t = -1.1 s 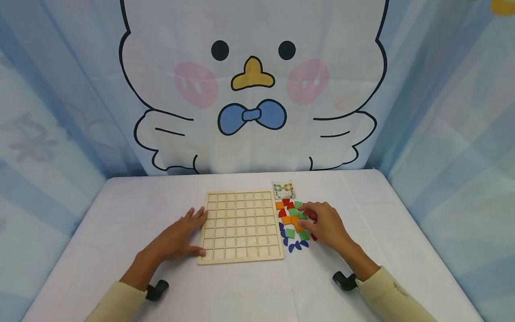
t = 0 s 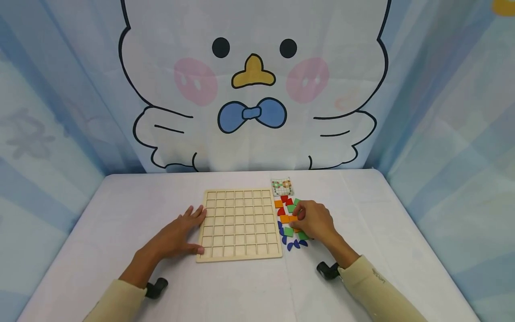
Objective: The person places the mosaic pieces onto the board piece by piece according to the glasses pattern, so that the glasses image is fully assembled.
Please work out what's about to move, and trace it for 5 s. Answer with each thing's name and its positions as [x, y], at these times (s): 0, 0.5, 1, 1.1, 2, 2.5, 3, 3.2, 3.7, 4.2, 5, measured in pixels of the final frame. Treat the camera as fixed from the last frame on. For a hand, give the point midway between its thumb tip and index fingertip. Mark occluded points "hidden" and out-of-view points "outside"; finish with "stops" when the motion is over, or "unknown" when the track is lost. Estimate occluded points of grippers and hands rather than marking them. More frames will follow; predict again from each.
orange square tile: [293, 218] [288, 212] [269, 209] stops
red quarter-circle tile: [281, 211] [281, 211] [281, 211] [281, 211] [281, 211] [280, 213] [281, 216] [280, 210] [268, 199] stops
right hand: [293, 219] [290, 210] [272, 206] [271, 206] [282, 206] [283, 210] [284, 214] [283, 209] [271, 199] [269, 199] [280, 203]

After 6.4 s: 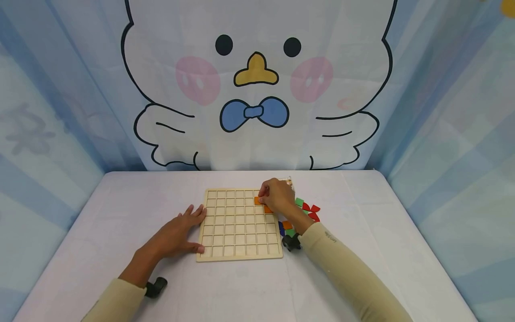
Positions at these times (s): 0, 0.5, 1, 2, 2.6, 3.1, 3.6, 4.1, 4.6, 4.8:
red quarter-circle tile: hidden hidden [285, 198] [279, 198] [264, 195] [251, 199] stops
right hand: [261, 198] [273, 196] [287, 197] [280, 198] [263, 194] [253, 197] [251, 199] [260, 200] [286, 212] [288, 218]

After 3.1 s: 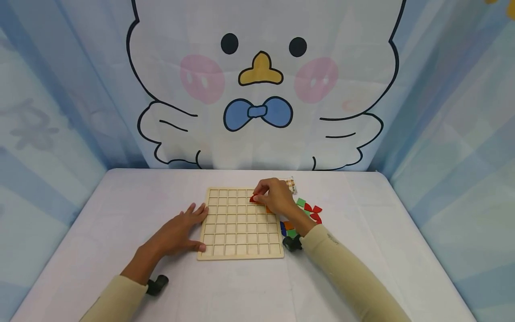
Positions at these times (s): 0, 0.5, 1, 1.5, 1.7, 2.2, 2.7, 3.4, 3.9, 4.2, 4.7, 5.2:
orange square tile: [289, 225] [289, 225] [289, 225] [289, 225] [289, 225] [288, 225] [279, 216] [252, 208] stops
right hand: [255, 196] [253, 199] [262, 199] [288, 212] [290, 218] [291, 223] [281, 212] [255, 204] [256, 205] [272, 199] [291, 204] [286, 205]

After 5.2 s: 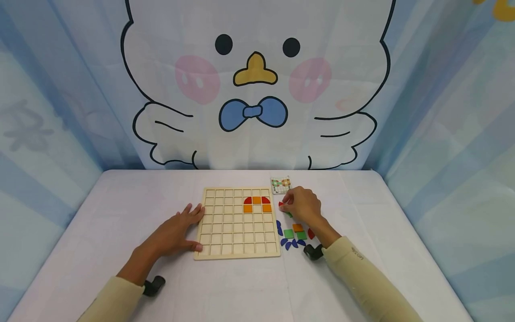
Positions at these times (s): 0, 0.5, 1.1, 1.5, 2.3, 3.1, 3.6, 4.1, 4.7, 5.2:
red quarter-circle tile: [282, 205] [275, 205] [250, 216] stops
orange square tile: [298, 227] [298, 227] [298, 227] [298, 227] [298, 227] [298, 227] [296, 228] [288, 220] [260, 214] [257, 217]
right hand: [283, 204] [276, 204] [253, 214] [250, 215] [271, 207] [299, 215] [298, 226] [289, 217] [262, 212] [260, 214]

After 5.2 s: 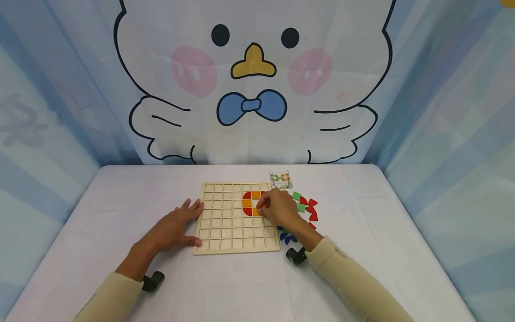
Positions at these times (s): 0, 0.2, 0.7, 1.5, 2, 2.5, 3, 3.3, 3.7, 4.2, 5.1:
red quarter-circle tile: [303, 200] [303, 200] [303, 200] [302, 200] [302, 199] [278, 208] [266, 211] stops
blue semicircle tile: [278, 219] [278, 219] [278, 219] [278, 219] [278, 219] [278, 219] [278, 219] [278, 219] [278, 219] [279, 220] [267, 220]
right hand: [260, 209] [263, 208] [285, 199] [303, 198] [301, 196] [280, 205] [269, 208] [267, 209] [275, 206] [278, 217] [267, 219]

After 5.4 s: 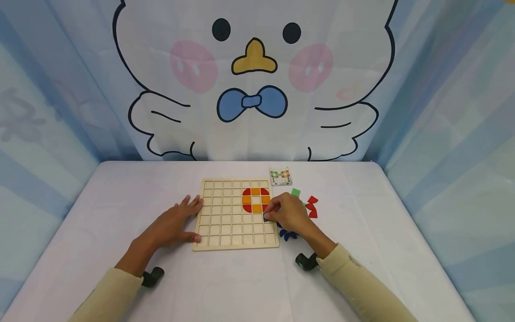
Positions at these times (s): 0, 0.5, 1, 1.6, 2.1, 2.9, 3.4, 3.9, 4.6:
blue semicircle tile: [279, 223] [279, 223] [280, 224] [282, 216] [277, 214] [266, 226] stops
right hand: [267, 215] [278, 216] [280, 223] [282, 216] [276, 214] [268, 223] [270, 221] [281, 229] [282, 229]

